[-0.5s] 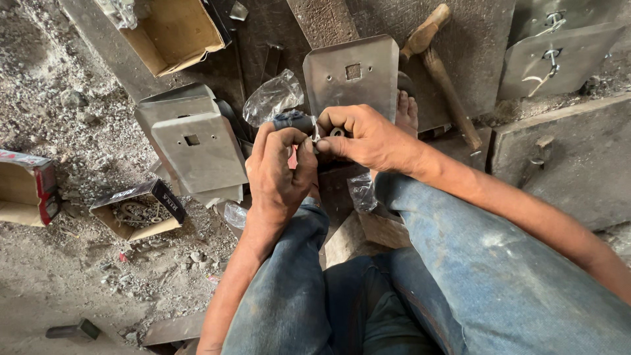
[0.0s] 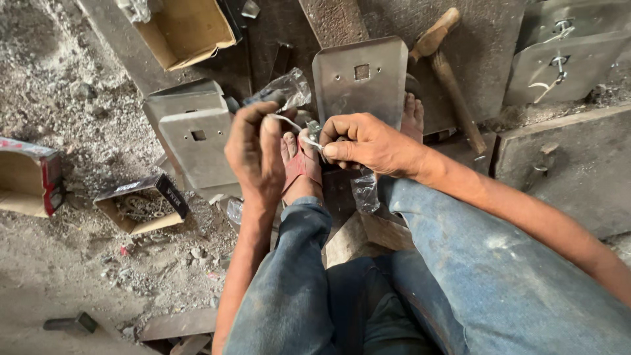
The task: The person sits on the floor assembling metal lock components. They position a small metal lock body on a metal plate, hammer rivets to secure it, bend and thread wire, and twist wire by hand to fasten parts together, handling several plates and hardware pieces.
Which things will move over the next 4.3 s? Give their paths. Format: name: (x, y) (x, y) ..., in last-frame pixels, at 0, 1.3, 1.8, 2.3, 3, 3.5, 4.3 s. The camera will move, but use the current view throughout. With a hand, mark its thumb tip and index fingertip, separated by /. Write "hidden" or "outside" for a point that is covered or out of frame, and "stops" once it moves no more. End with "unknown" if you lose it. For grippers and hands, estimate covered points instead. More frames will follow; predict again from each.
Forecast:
white string with small keys: (304, 136) (350, 113) (351, 121) (344, 122) (352, 98) (368, 103) (353, 119)
small bluish metal lock body: (313, 130) hidden (248, 127) stops
left hand: (273, 123)/(274, 112) (284, 131)/(258, 109) (316, 139)/(326, 137) (289, 137)/(296, 136) (291, 131)/(295, 121) (362, 134)/(348, 131) (318, 129)/(308, 127)
right hand: (325, 151)/(323, 154) (362, 103)/(354, 109) (365, 101)/(351, 105) (365, 100)/(352, 103) (400, 77)/(388, 78) (432, 76)/(420, 80) (372, 95)/(364, 97)

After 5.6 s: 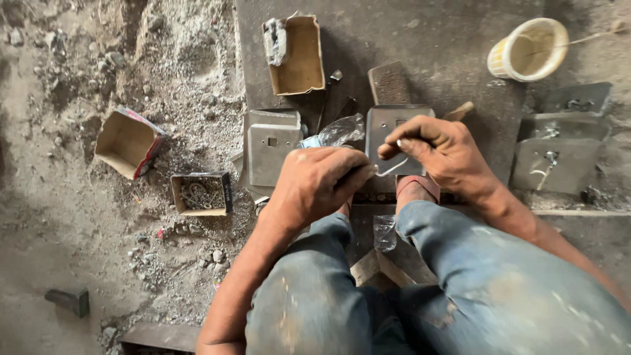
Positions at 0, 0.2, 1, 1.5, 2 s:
white string with small keys: (393, 167) (400, 181) (533, 273) outside outside
left hand: (373, 172)/(361, 166) (376, 181)/(368, 170) (559, 327)/(515, 312) outside outside
right hand: (402, 142)/(391, 141) (406, 144)/(397, 138) (516, 234)/(496, 212) outside/(623, 271) outside

